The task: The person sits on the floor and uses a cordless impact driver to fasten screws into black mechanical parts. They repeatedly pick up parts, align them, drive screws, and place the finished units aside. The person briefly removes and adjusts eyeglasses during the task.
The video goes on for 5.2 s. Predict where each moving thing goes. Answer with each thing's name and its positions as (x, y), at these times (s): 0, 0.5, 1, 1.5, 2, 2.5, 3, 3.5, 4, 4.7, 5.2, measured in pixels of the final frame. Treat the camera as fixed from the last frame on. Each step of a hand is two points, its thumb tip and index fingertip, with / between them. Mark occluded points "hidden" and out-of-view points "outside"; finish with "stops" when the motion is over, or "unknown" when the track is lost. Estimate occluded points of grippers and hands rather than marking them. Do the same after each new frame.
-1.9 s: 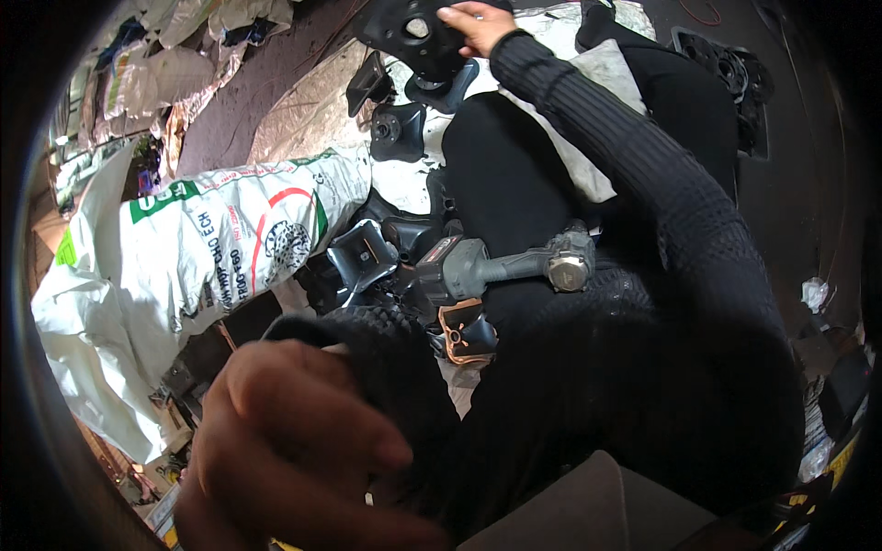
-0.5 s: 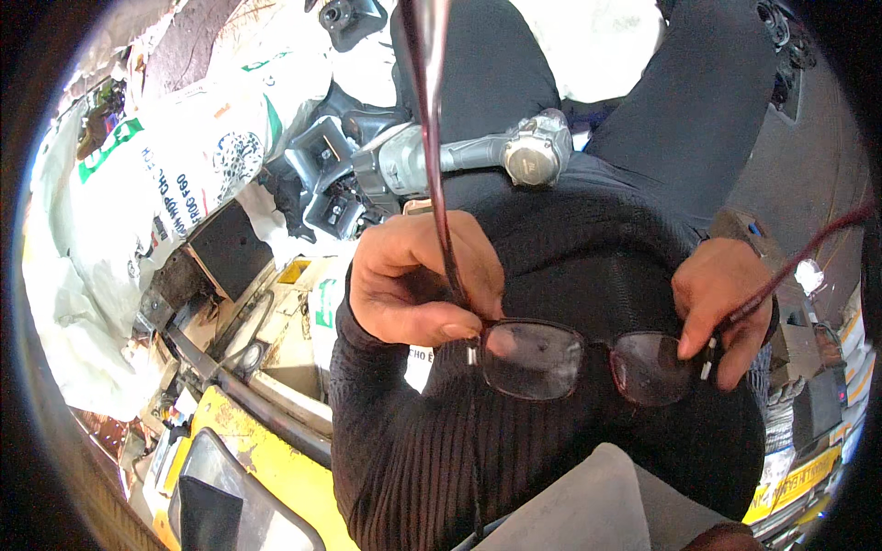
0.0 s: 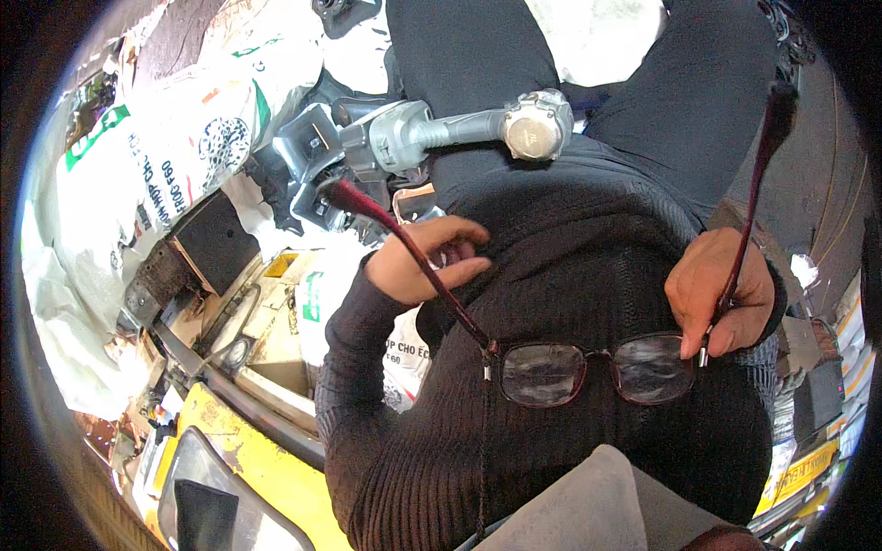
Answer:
dark red eyeglasses: (597, 366) (595, 375) (578, 372) (547, 389) (542, 383) (564, 360) (607, 382) (664, 411) (732, 444) hidden hidden
left hand: (478, 269)/(475, 239) (439, 336)/(453, 310) (459, 352)/(495, 326) (423, 431)/(443, 363) (435, 413)/(430, 353) (418, 351)/(414, 313) unknown
right hand: (706, 364)/(688, 350) (711, 371)/(684, 354) (686, 353)/(671, 348) (641, 363)/(641, 356) (632, 359)/(631, 352) (653, 345)/(653, 344) (738, 418)/(720, 383) (753, 423)/(738, 392) (794, 475)/(793, 450) unknown

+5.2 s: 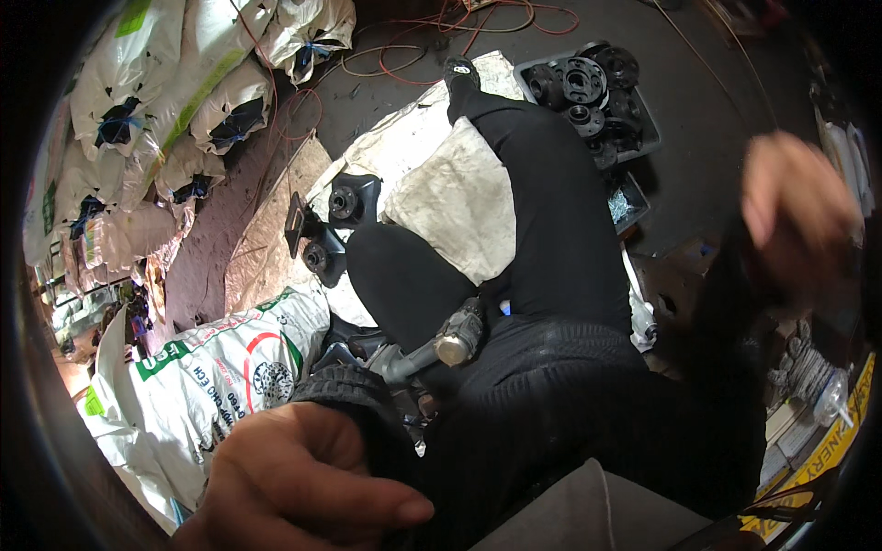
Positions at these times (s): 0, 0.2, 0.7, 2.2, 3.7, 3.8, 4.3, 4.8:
gray cordless impact driver: (425, 357) (425, 357) (425, 357) (425, 357) (413, 338) (416, 338) (417, 332) (378, 271)
black square plastic horn: hidden hidden hidden (362, 203) (455, 209) stops
black round flange with holes: hidden hidden hidden (524, 140) (454, 215) stops
left hand: outside (277, 500)/(213, 433) (354, 382)/(348, 379) (343, 245)/(331, 231) (429, 347)/(407, 304) (431, 347)/(416, 306) (423, 345)/(402, 296) (392, 293)/(383, 251)
right hand: (786, 217)/(750, 148) (626, 40)/(623, 32) (644, 64)/(654, 56) (548, 144)/(552, 122) (483, 228)/(467, 224) (484, 230)/(468, 227) (482, 231)/(465, 230) (474, 212)/(479, 216)

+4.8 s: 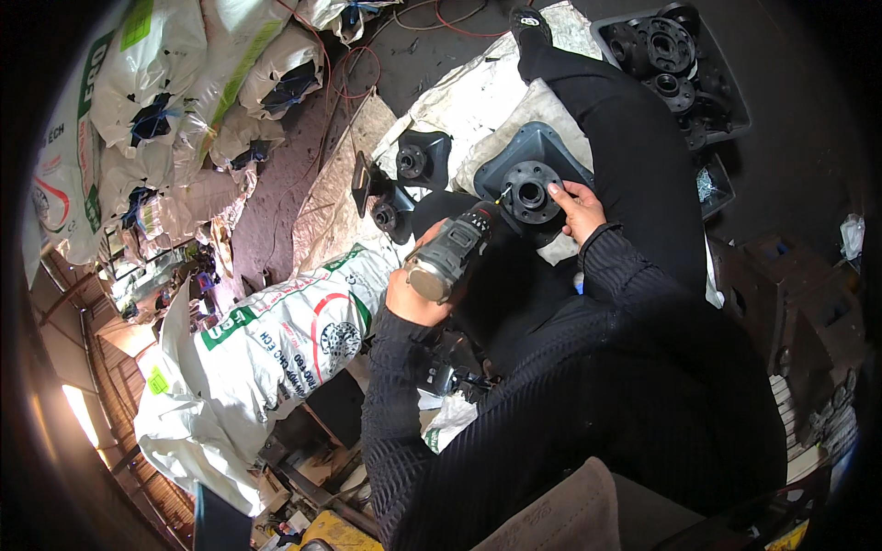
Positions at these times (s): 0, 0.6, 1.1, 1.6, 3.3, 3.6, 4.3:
gray cordless impact driver: (448, 255) (433, 240) (426, 233) (431, 230) (486, 324) (491, 317) (499, 327)
black round flange with holes: (531, 191) (517, 198) (513, 197) (515, 197) (528, 191) stops
left hand: (462, 277)/(453, 233) (436, 264)/(436, 234) (440, 267)/(441, 236) (450, 262)/(447, 225) (500, 341)/(499, 298) (503, 333)/(502, 289) (504, 335)/(497, 291)
right hand: (551, 185)/(557, 186) (533, 185)/(535, 188) (530, 183)/(532, 188) (534, 183)/(536, 183) (568, 211)/(552, 204) (563, 205)/(552, 199) (555, 224)/(548, 217)

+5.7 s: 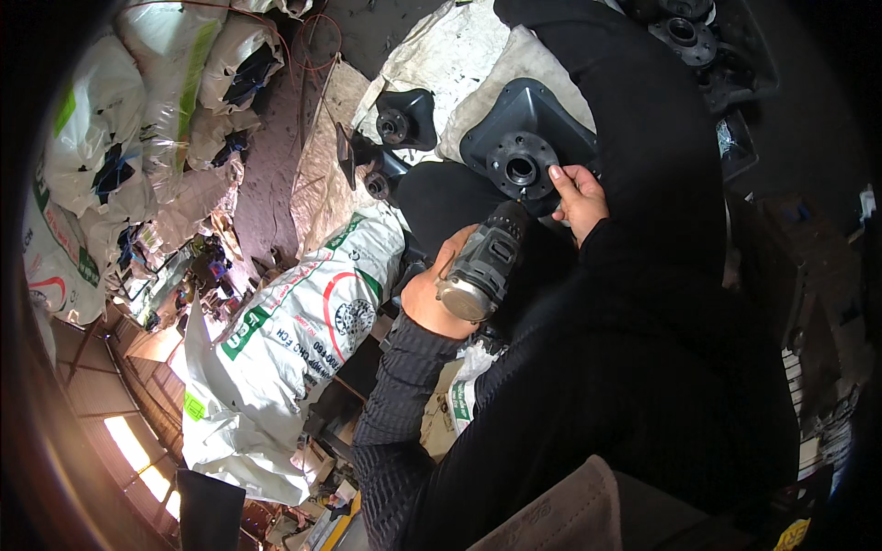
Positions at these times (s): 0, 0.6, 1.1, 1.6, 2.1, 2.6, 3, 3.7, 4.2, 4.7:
gray cordless impact driver: (482, 266) (480, 259) (453, 233) (455, 290) (482, 298) (458, 304) (456, 314) (484, 256) (517, 256) (512, 238)
handful of silver screws: hidden hidden hidden (582, 214) (570, 229) (564, 233) (562, 232) hidden hidden hidden
left hand: (483, 289)/(485, 244) (495, 296)/(482, 259) (486, 269)/(474, 232) (484, 315)/(474, 290) (504, 319)/(487, 277) (483, 329)/(470, 297) (472, 337)/(463, 300) (495, 283)/(486, 232) (524, 272)/(518, 212) (507, 284)/(502, 231)
right hand: (551, 168)/(550, 176) (553, 161)/(555, 165) (545, 161)/(556, 162) (589, 183)/(563, 189) (568, 193)/(542, 213) (554, 220)/(543, 216) (549, 234)/(539, 234) (548, 186)/(546, 189) stops

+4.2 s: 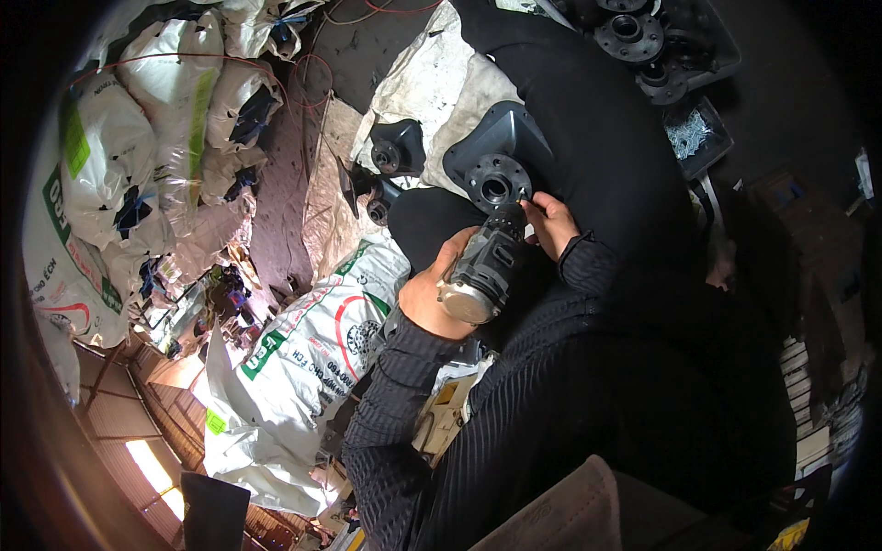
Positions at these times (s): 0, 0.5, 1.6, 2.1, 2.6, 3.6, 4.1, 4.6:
gray cordless impact driver: (482, 270) (482, 252) (479, 319) (486, 323) (432, 247) (452, 221) (462, 316) (496, 323)
black square plastic horn: (500, 157) (499, 158) (501, 162) (501, 162) (497, 159) (495, 151) (513, 156) (336, 150)
black round flange with holes: (498, 185) (498, 178) (496, 183) (496, 183) (498, 179) (503, 178) (514, 160) (339, 153)
left hand: (493, 285)/(478, 231) (480, 296)/(472, 248) (493, 337)/(479, 307) (489, 338)/(471, 296) (451, 270)/(440, 232) (452, 255)/(436, 203) (491, 339)/(480, 294) (446, 328)/(422, 314)
right hand: (518, 201)/(516, 207) (522, 198)/(523, 204) (539, 217)/(522, 209) (537, 207)/(522, 201) (527, 184)/(530, 180) (516, 191)/(519, 184) (533, 160)/(538, 148) (331, 151)/(339, 135)

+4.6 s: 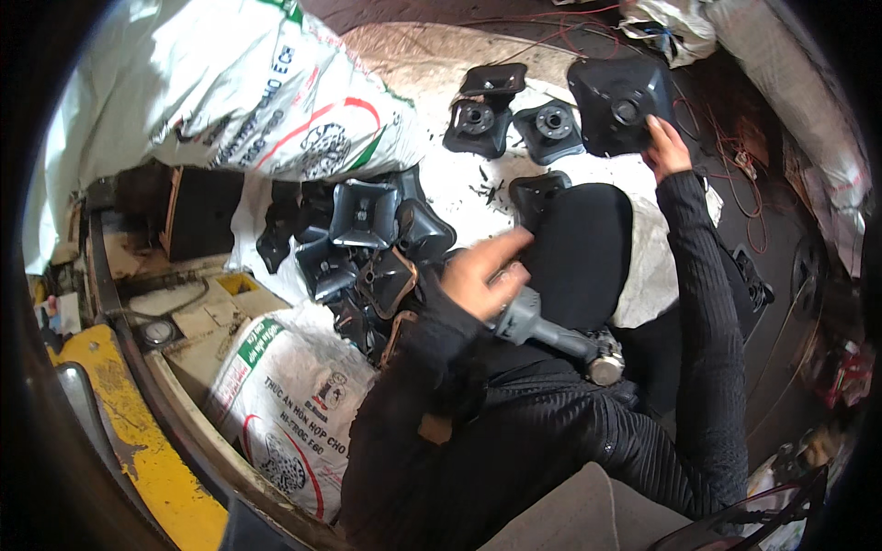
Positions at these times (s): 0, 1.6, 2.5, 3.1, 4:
gray cordless impact driver: (554, 335) (554, 335) (554, 335) (549, 321) (596, 316)
black square plastic horn: (623, 105) (562, 132) stops
black square plastic horn: (364, 214) (498, 146) (645, 256) stops
black round flange with holes: (627, 112) (563, 127) stops
black round flange with holes: hidden hidden (739, 328) (664, 263) (679, 270)
left hand: (514, 279)/(514, 242) (476, 139)/(480, 126) (584, 306)/(589, 290) (549, 347)/(585, 311) (583, 338)/(619, 310)
right hand: (649, 117)/(646, 116) (735, 365)/(735, 361) (732, 346)/(743, 327) (655, 290)/(666, 274) (677, 304)/(674, 283)

